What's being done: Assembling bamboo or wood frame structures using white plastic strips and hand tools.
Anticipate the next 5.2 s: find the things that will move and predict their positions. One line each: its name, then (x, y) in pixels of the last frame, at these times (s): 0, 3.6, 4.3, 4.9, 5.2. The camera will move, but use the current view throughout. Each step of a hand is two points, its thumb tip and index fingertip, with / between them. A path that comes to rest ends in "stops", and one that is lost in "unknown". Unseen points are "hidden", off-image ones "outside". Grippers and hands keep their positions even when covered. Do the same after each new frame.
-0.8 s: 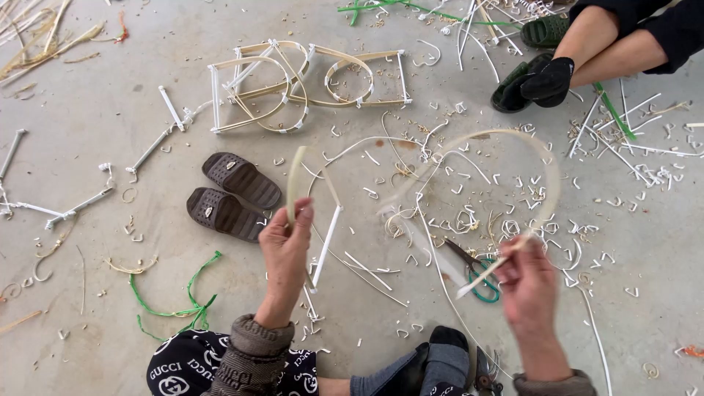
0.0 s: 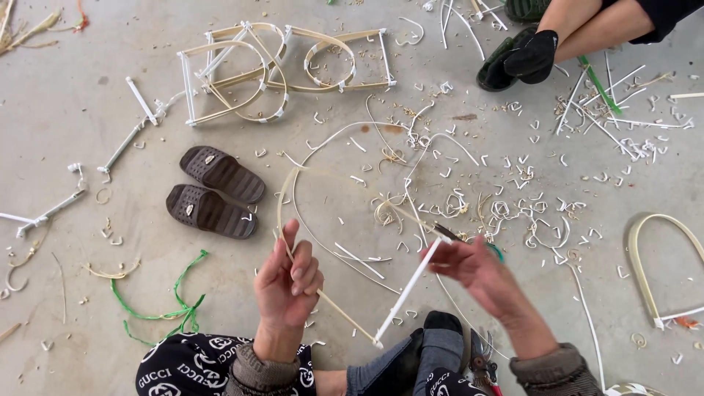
short bamboo strip: hidden (241, 309) (20, 103) (104, 147) (104, 147)
left hand: (276, 243)/(296, 224) (198, 211)/(170, 170) (156, 175)/(143, 145) (437, 240)/(443, 227) (423, 243)/(427, 234)
right hand: (479, 233)/(430, 250) (480, 261)/(469, 259) (468, 228)/(441, 213) (450, 226)/(443, 212) (482, 233)/(474, 236)

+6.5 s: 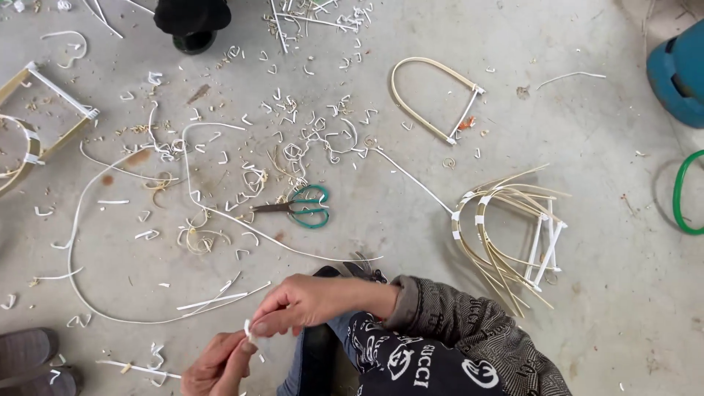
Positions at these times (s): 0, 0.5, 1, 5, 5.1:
white plastic binding strip: (250, 331) (289, 308) (289, 285) hidden hidden
arched bamboo frame with white bindings: (506, 242) (506, 242) (506, 242) (273, 238) (262, 326)
arched bamboo frame with loose ends: (523, 247) (523, 247) (523, 247) (295, 191) (258, 271)
left hand: (248, 344)/(251, 335) (284, 361)/(286, 351) (271, 302)/(275, 294) (229, 336)/(216, 323) (222, 358)/(210, 342)
right hand: (264, 320)/(257, 330) (285, 253)/(280, 258) (326, 259)/(323, 263) (317, 232)/(316, 226) (298, 314)/(295, 309)

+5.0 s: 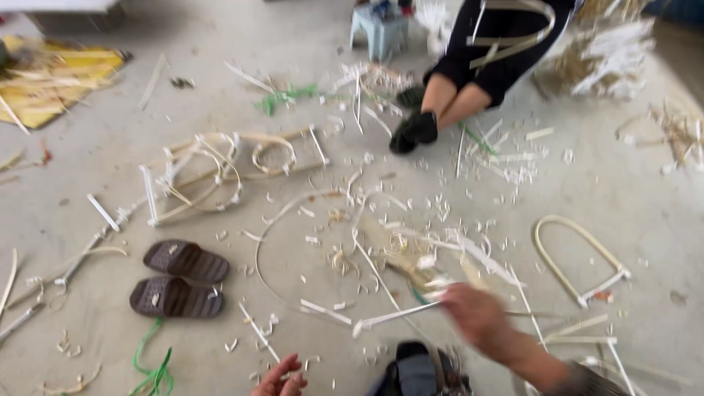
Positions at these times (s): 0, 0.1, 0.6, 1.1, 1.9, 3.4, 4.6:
arched bamboo frame with white bindings: (412, 291) (373, 349) outside (487, 260) outside outside outside
arched bamboo frame with loose ends: (451, 264) (396, 305) (351, 385) (336, 393) (290, 386) stops
left hand: (298, 378)/(295, 360) (290, 388)/(288, 368) (308, 374)/(303, 360) (282, 361)/(275, 348) (322, 344)/(333, 326) (343, 361)/(347, 345) (347, 371)/(355, 369)
right hand: (443, 307)/(446, 300) (398, 362)/(400, 355) (434, 379)/(431, 368) (526, 273)/(529, 275) (340, 337)/(336, 327) (349, 353)/(343, 340) (350, 341)/(355, 344)

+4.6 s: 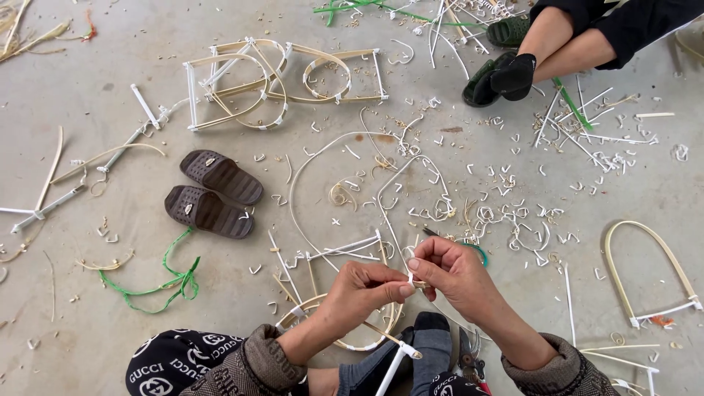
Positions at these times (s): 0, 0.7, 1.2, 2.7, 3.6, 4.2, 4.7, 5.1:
arched bamboo frame with white bindings: (368, 330) (366, 337) (363, 339) (359, 356) (355, 349) (346, 337) (351, 328) (351, 334)
left hand: (408, 289)/(412, 289) (405, 296)/(412, 289) (400, 299)/(403, 294) (404, 323)/(411, 308) (397, 312)/(407, 298) (388, 300)/(395, 292) (386, 286)/(397, 273) (387, 291)/(398, 275)
right hand: (413, 262)/(416, 266) (412, 265)/(413, 270) (425, 291)/(424, 292) (423, 270)/(418, 291) (413, 267)/(404, 290) (427, 323)/(433, 339) (401, 290)/(404, 276) (407, 290)/(398, 279)

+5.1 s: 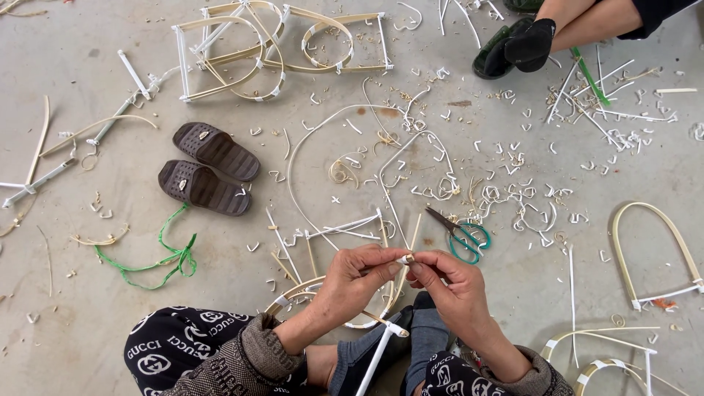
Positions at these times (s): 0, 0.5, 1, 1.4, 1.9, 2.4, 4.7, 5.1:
arched bamboo frame with white bindings: (357, 311) (353, 302) (355, 307) (353, 308) (356, 314) (361, 310) (367, 273) (372, 319)
left hand: (395, 270)/(408, 253) (386, 256)/(395, 243) (393, 263)/(403, 252) (395, 266)/(404, 252) (400, 274)/(409, 263) (405, 271)/(415, 263) (421, 283)/(419, 280) (425, 299)/(426, 301)
right hand: (417, 269)/(407, 258) (437, 293)/(416, 286) (416, 273)/(416, 266) (415, 266)/(423, 265) (410, 272)/(409, 253) (411, 268)/(406, 262) (446, 228)/(439, 223) (435, 297)/(440, 287)

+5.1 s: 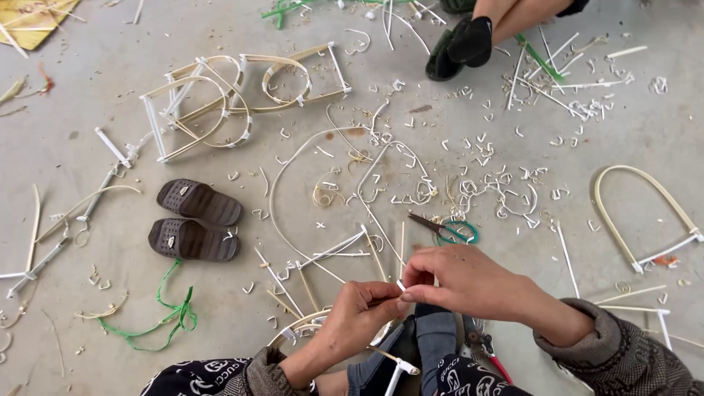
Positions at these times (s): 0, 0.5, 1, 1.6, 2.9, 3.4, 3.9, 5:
arched bamboo frame with white bindings: (357, 341) (346, 311) (392, 292) (340, 268) (298, 327) (286, 299) (268, 190) (380, 303)
green-handled scissors: (445, 229) (445, 229) (445, 229) (435, 222) (425, 284) (442, 246) (418, 271) (418, 271)
left hand: (404, 304)/(408, 307) (402, 304)/(400, 311) (393, 294)/(401, 291) (337, 247)/(347, 242) (363, 292)/(371, 245) (256, 200)/(261, 186) (278, 232)/(273, 215) outside/(405, 377)
right hand: (407, 299)/(412, 288) (402, 295)/(407, 285) (387, 255)/(393, 254) (431, 237)/(437, 222) (437, 308)/(440, 269) (445, 257)/(459, 242) (397, 249)/(392, 241) (339, 311)/(337, 296)

